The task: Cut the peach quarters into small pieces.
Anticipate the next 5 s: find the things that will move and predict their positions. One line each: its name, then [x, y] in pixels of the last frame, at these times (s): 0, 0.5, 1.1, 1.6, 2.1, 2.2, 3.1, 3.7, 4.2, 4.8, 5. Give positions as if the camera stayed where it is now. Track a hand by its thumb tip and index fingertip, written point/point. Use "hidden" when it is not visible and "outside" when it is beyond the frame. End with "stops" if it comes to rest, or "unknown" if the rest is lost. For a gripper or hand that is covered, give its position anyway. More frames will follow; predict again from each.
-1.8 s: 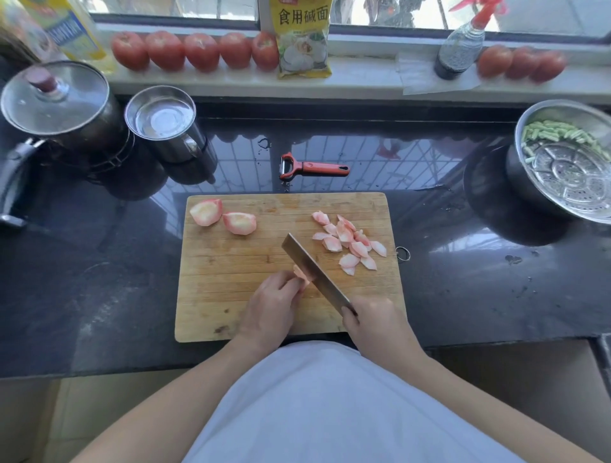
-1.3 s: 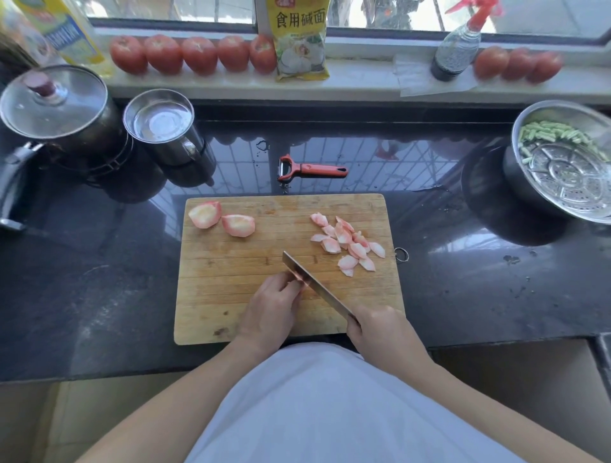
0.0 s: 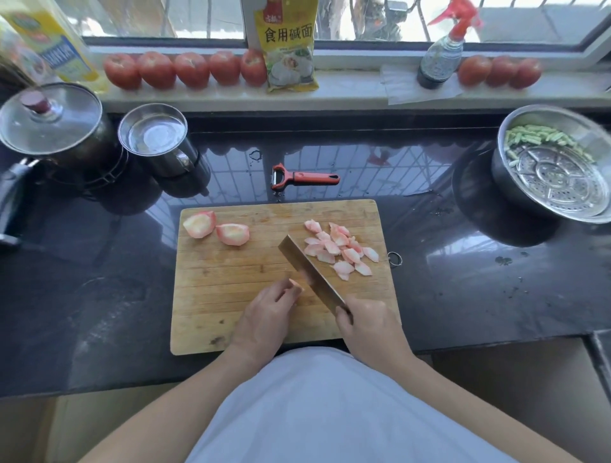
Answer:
steel cleaver with wooden handle: [317, 279] [316, 294] [299, 275] [317, 295] [294, 279] [302, 281] [325, 290] [322, 291] [325, 295] [309, 275] [320, 292]
partly cut peach quarter: [294, 285] [295, 285] [291, 286] [293, 286] [294, 292] [294, 290] [260, 288] [299, 288] stops
left hand: [289, 304]/[296, 290] [288, 304]/[298, 291] [294, 299]/[299, 290] [291, 282]/[290, 291] [291, 287]/[296, 284] [289, 287]/[293, 293] [261, 292]/[262, 284] [300, 284]/[293, 293] stops
right hand: [343, 306]/[354, 326] [349, 320]/[358, 331] [325, 300]/[332, 315] [345, 318]/[358, 330] [326, 304]/[326, 312] [326, 302]/[329, 313] [354, 309]/[360, 320] [348, 320]/[358, 335] [352, 322]/[363, 335] [332, 300]/[339, 315] [348, 319]/[357, 333]

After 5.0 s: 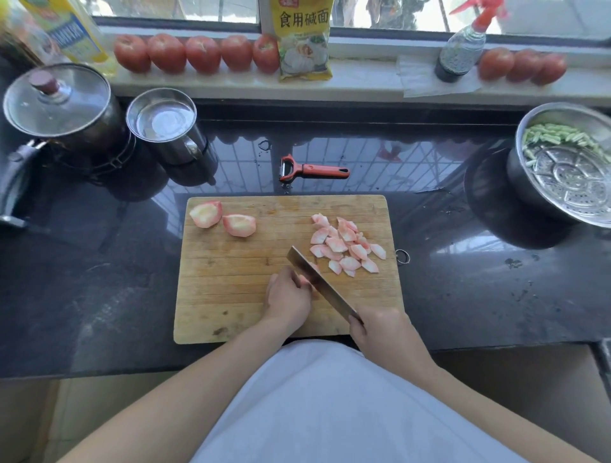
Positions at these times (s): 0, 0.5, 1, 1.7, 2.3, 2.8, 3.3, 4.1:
steel cleaver with wooden handle: [327, 287] [337, 298] [315, 262] [335, 298] [323, 288] [332, 297] [298, 263] [328, 296]
right hand: [354, 315]/[362, 330] [367, 324]/[373, 335] [340, 287]/[345, 300] [361, 320]/[368, 330] [353, 314]/[363, 330] [361, 325]/[371, 336] [327, 286]/[327, 291] [355, 319]/[369, 332]

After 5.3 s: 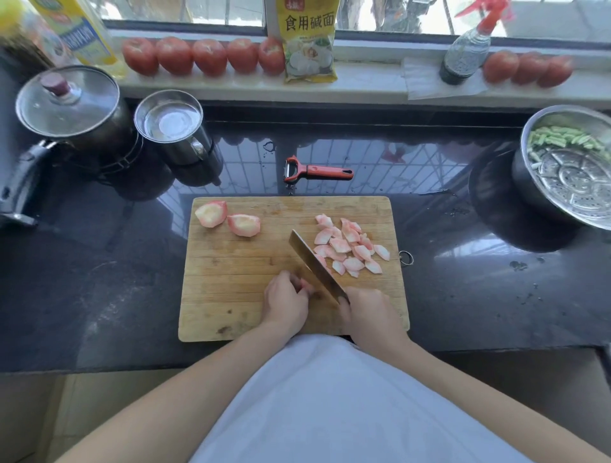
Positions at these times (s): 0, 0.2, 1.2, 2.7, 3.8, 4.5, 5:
steel cleaver with wooden handle: [321, 269] [325, 289] [308, 271] [314, 274] [335, 304] [334, 304] [314, 291]
right hand: [343, 295]/[348, 310] [351, 314]/[362, 328] [335, 298]/[338, 308] [340, 301]/[345, 313] [365, 327]/[369, 331] [364, 326]/[371, 334] [348, 316]/[349, 322]

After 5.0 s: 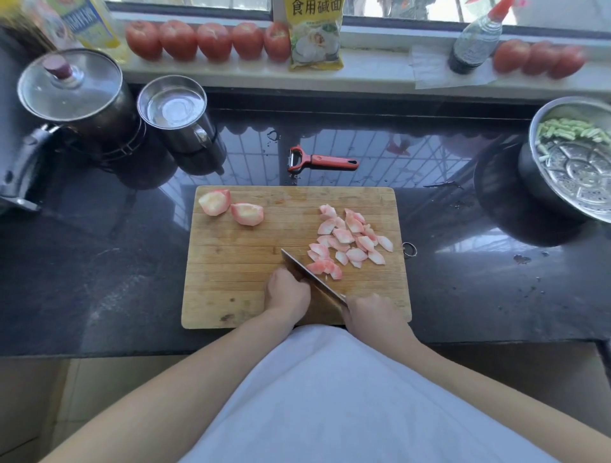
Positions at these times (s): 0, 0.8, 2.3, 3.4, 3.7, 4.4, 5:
steel cleaver with wooden handle: [317, 281] [329, 287] [331, 272] [354, 271] [372, 272] [362, 303] [379, 243]
pink peach quarter: [247, 214] [247, 214] [247, 214] [247, 214] [247, 214] [247, 214] [258, 225]
left hand: [302, 279]/[301, 278] [306, 278]/[307, 289] [304, 282]/[304, 295] [261, 257]/[278, 249] [353, 260]/[365, 254] [267, 219]/[276, 209] [269, 226]/[267, 224]
right hand: [350, 306]/[352, 312] [359, 314]/[367, 325] [355, 298]/[365, 314] [418, 290]/[397, 281] [415, 293]/[398, 281] [396, 323]/[388, 319] [398, 278]/[401, 286]

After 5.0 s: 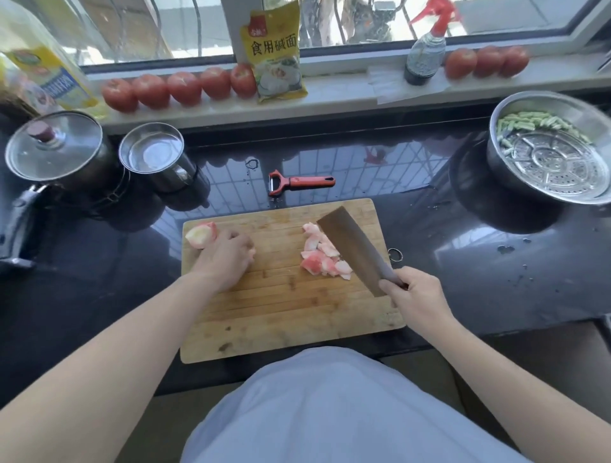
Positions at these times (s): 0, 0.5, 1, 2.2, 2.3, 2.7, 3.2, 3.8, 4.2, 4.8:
steel cleaver with wooden handle: [361, 253] [327, 278] [326, 285] [308, 300] [308, 301] [317, 306] [296, 295] [307, 296] [306, 301] [313, 304]
pink peach quarter: [244, 252] [272, 303] [266, 283] [275, 293] stops
left hand: [255, 251]/[253, 250] [265, 302]/[262, 284] [262, 286]/[261, 288] [280, 295]/[273, 304] [279, 296]/[273, 305] [279, 294]/[272, 308] [279, 294]/[275, 301] [278, 304]/[279, 297] stops
right hand: [384, 284]/[388, 292] [353, 304]/[359, 320] [354, 314]/[363, 328] [339, 325]/[350, 331] [341, 331]/[348, 333] [356, 336]/[359, 340] [333, 318]/[337, 325] [337, 317]/[348, 330] [344, 328]/[352, 335] [347, 323]/[356, 333]

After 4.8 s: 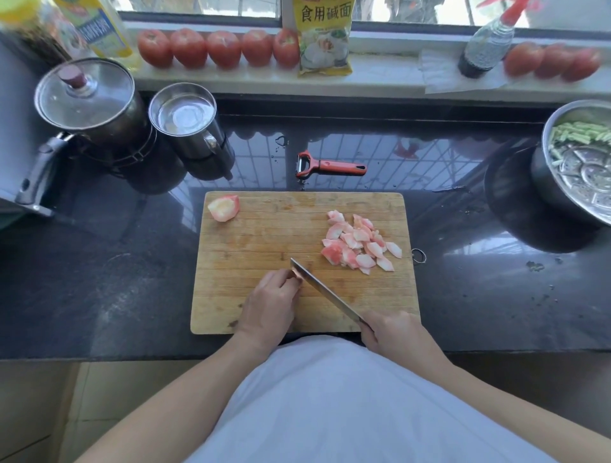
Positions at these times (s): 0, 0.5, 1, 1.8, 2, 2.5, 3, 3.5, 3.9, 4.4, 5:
steel cleaver with wooden handle: [331, 295] [293, 267] [329, 289] [302, 270] [321, 286] [301, 275] [323, 290] [326, 295] [310, 284] [330, 266] [319, 289]
left hand: [293, 289]/[299, 281] [295, 287]/[299, 284] [284, 298]/[302, 289] [291, 295]/[300, 285] [289, 295]/[299, 284] [293, 289]/[300, 284] [293, 294]/[304, 280] [296, 291]/[301, 282] [293, 292]/[299, 285] [293, 296]/[298, 289] [293, 291]/[296, 290]
right hand: [365, 320]/[373, 331] [331, 293]/[330, 300] [359, 317]/[366, 329] [332, 295]/[338, 310] [352, 311]/[362, 327] [339, 303]/[338, 311] [355, 313]/[364, 328] [358, 318]/[368, 333] [346, 306]/[349, 318] [356, 294]/[358, 308] [350, 312]/[359, 327]

